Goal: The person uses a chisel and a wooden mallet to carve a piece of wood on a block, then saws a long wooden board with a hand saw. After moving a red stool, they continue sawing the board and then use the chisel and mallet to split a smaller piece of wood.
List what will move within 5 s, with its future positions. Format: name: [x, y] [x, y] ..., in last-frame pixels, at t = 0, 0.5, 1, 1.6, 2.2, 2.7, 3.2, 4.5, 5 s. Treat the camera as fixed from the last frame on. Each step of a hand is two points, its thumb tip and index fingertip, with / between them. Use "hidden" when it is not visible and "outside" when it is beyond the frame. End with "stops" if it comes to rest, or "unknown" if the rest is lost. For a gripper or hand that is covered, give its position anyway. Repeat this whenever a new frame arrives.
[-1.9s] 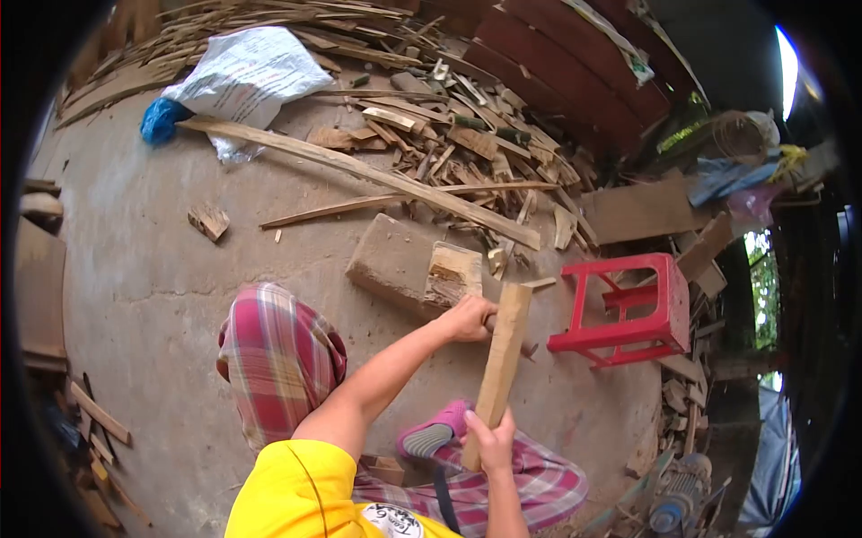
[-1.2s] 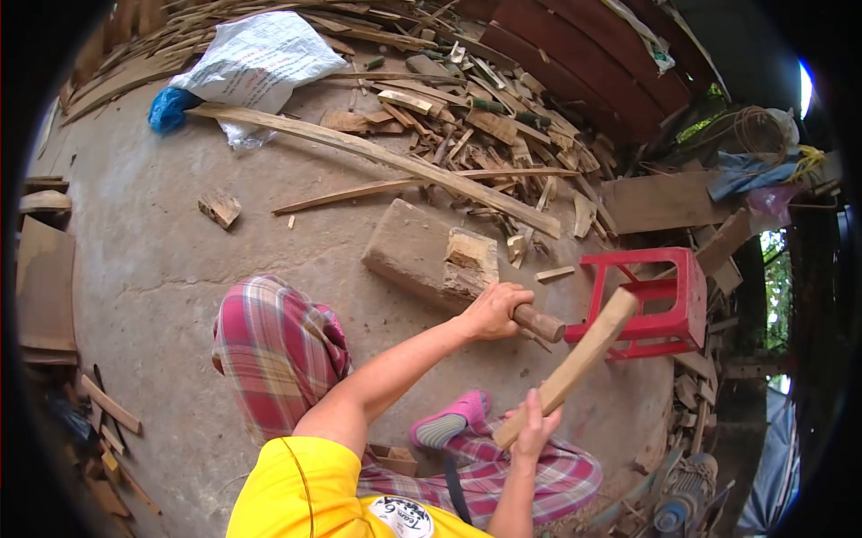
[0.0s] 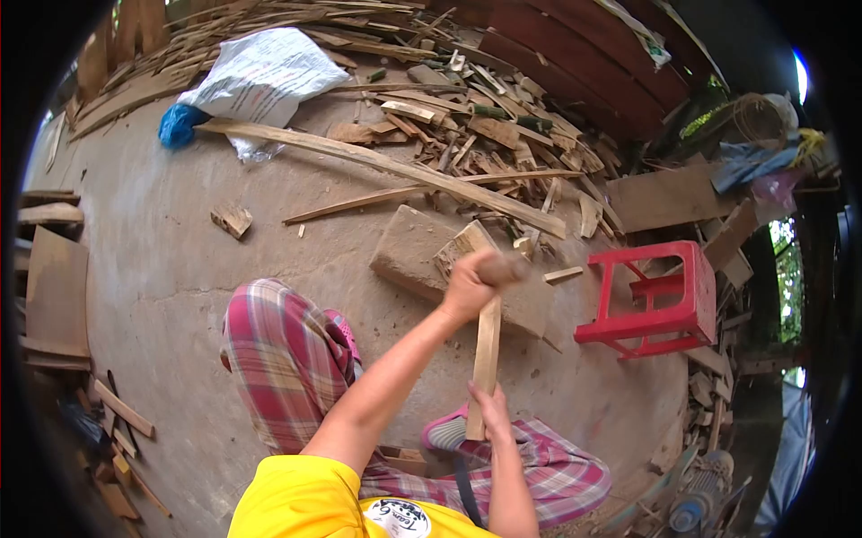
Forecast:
wooden mallet stick: [485, 360] [591, 346] [566, 316] [706, 359] [574, 313] [616, 319] [543, 322] [637, 327] [711, 380]
wooden-handled chisel: [493, 270] [510, 275] [505, 291] [506, 278] [500, 269] [504, 280] [485, 265] [485, 255] [478, 253]
left hand: [510, 282]/[507, 268] [507, 278]/[507, 267] [495, 294]/[495, 282] [502, 279]/[500, 270] [498, 272]/[494, 260] [500, 282]/[498, 269] [496, 273]/[488, 259] [480, 259]/[480, 247] [476, 259]/[473, 247]
right hand: [471, 383]/[477, 382] [567, 370]/[572, 362] [530, 369]/[548, 349] [653, 380]/[662, 347] [549, 353]/[558, 338] [565, 364]/[582, 347] [514, 349]/[525, 345] [593, 361]/[606, 350] [664, 395]/[676, 344]

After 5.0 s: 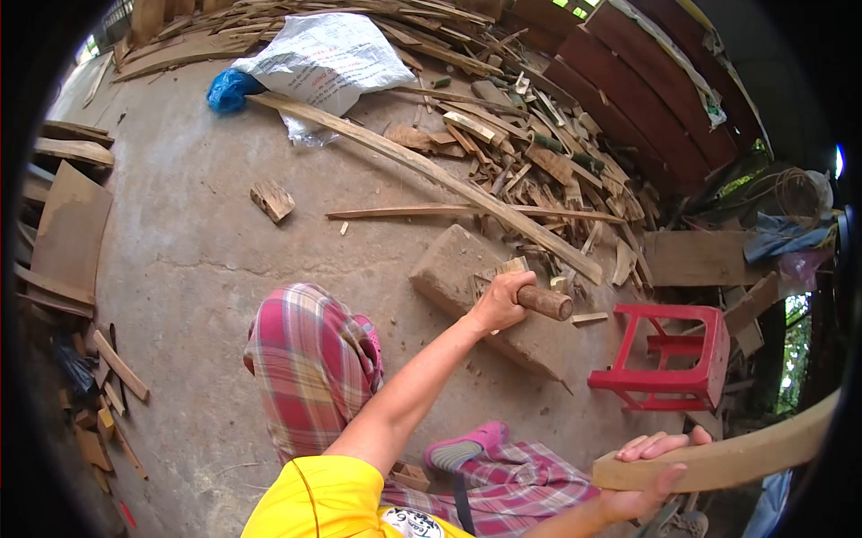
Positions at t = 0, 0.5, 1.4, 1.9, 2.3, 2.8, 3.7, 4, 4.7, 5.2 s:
wooden mallet stick: [725, 460] [581, 380] [491, 377] [549, 361] [695, 315] [604, 304] [559, 341] [566, 365] [496, 358] [611, 397]
wooden-handled chisel: [531, 296] [522, 284] [534, 276] [546, 297] [559, 308] [557, 300] [567, 312] [562, 312] [462, 268] [549, 338]
left hand: [527, 301]/[528, 289] [531, 283]/[522, 277] [536, 283]/[523, 281] [545, 304]/[547, 286] [557, 312]/[550, 289] [559, 300]/[549, 283] [571, 314]/[569, 295] [561, 310]/[558, 295] [471, 231]/[461, 243] [554, 347]/[555, 328]
right hand: [689, 468]/[703, 424] [544, 409]/[555, 402] [484, 411]/[491, 402] [541, 422]/[556, 412] [690, 437]/[709, 411] [605, 407]/[635, 368] [544, 406]/[556, 398] [538, 422]/[548, 412] [486, 402]/[511, 394] [580, 439]/[587, 434]

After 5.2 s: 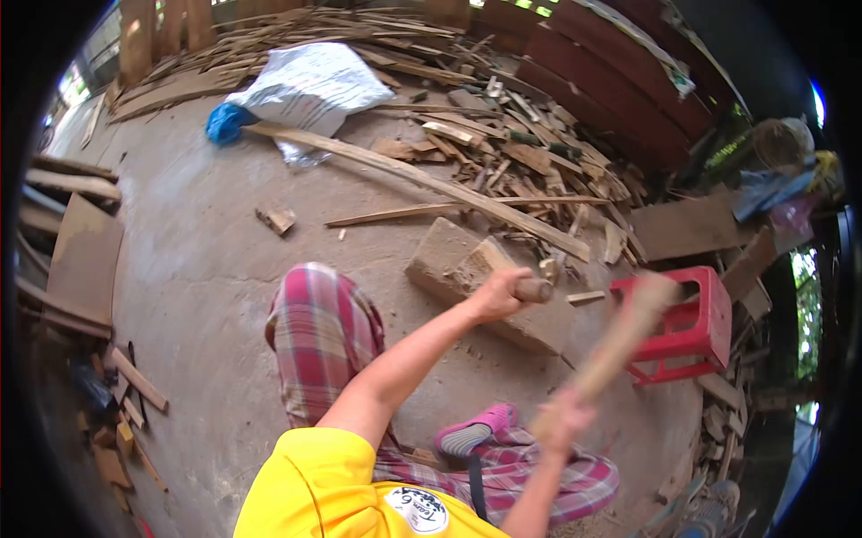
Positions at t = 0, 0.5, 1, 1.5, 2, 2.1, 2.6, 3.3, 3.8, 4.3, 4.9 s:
wooden mallet stick: [606, 355] [634, 414] [589, 372] [517, 361] [503, 324] [510, 320] [443, 306] [383, 261] stops
wooden-handled chisel: [523, 288] [528, 311] [524, 301] [504, 257] [449, 239] [453, 219] [369, 237] [355, 251] [344, 245] stops
small carved wood chunk: [483, 266] [483, 266] [483, 266] [483, 266] [483, 266] [483, 266] [483, 266] [483, 266] [439, 263] [392, 256] [398, 252]
long wooden board: [423, 178] [423, 178] [423, 178] [423, 178] [423, 178] [423, 178] [423, 178] [423, 178] [425, 184] [427, 197] [403, 245]
left hand: [535, 303]/[534, 287] [530, 322]/[530, 307] [528, 312]/[526, 297] [525, 268]/[510, 269] [458, 226]/[450, 235] [466, 212]/[455, 220] [377, 255]/[368, 241] [368, 237]/[365, 230] [407, 188]/[415, 164] [412, 196]/[420, 179] [464, 252]/[471, 232]
right hand: [576, 390]/[584, 387] [567, 427]/[598, 413] [519, 402]/[548, 391] [493, 383]/[506, 385] [482, 354]/[503, 350] [485, 349]/[503, 348] [444, 344]/[465, 325] [396, 274]/[408, 252] [433, 275]/[454, 230] [415, 243]/[421, 227] [469, 183]/[477, 173]

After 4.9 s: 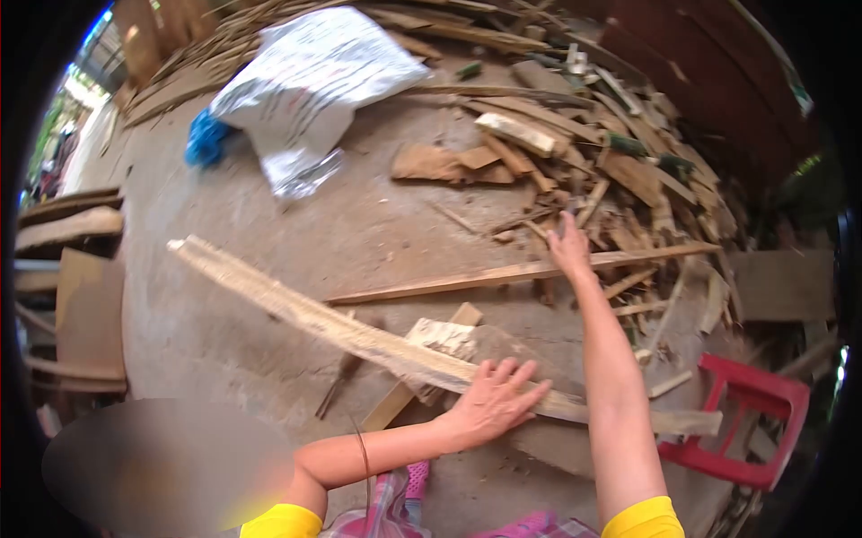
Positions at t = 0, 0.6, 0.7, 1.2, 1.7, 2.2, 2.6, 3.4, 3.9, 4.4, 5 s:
long wooden board: [434, 366] [432, 367] [432, 367] [432, 367] [432, 367] [432, 367] [432, 367] [432, 367] [432, 367] [511, 402] [491, 419]
hand saw with pale handle: hidden hidden hidden hidden hidden hidden hidden hidden [709, 535] [567, 450] [548, 444]
dark-handled narrow metal tool: [563, 225] [547, 340] [508, 389] hidden hidden hidden hidden hidden hidden hidden hidden
left hand: [528, 412]/[546, 380] [528, 356]/[528, 316] [512, 390]/[522, 365] [401, 382]/[394, 371] [638, 470]/[647, 459] [622, 457]/[631, 442] [622, 429]/[630, 412] unknown
right hand: [549, 231]/[563, 212] [578, 415]/[574, 405] [523, 475]/[513, 460] unknown

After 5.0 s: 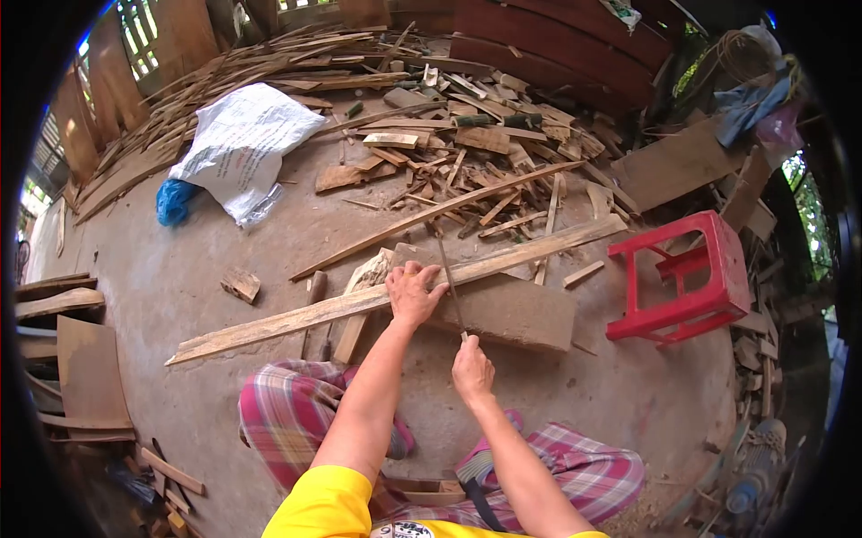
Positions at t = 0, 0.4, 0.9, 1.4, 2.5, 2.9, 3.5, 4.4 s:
long wooden board: [407, 288] [406, 288] [410, 288] [411, 286] [393, 289] [381, 290] [396, 288] [386, 289]
hand saw with pale handle: [453, 293] [455, 291] [460, 299] [456, 294] [454, 292] [453, 291] [452, 274] [451, 276]

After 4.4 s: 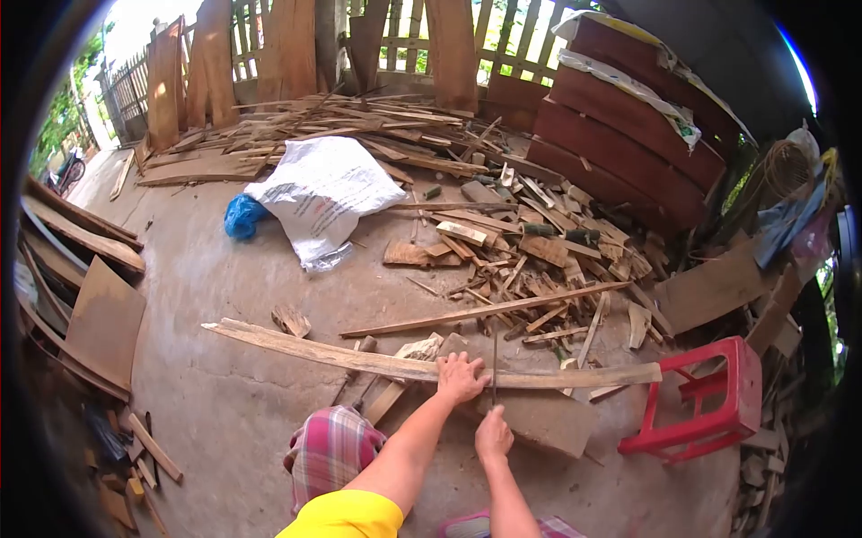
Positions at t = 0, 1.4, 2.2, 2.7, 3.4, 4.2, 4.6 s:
long wooden board: [434, 371] [456, 377] [439, 372] [445, 372] [402, 372] [418, 373] [436, 372]
hand saw with pale handle: [494, 374] hidden [510, 401] [486, 376] [483, 388] [483, 393] [485, 382]
left hand: [490, 378]/[481, 368] [493, 383]/[484, 370] [477, 371]/[471, 365] [477, 364]/[470, 364] [380, 251]/[363, 228] [401, 381]/[383, 359] [476, 363]/[467, 364]

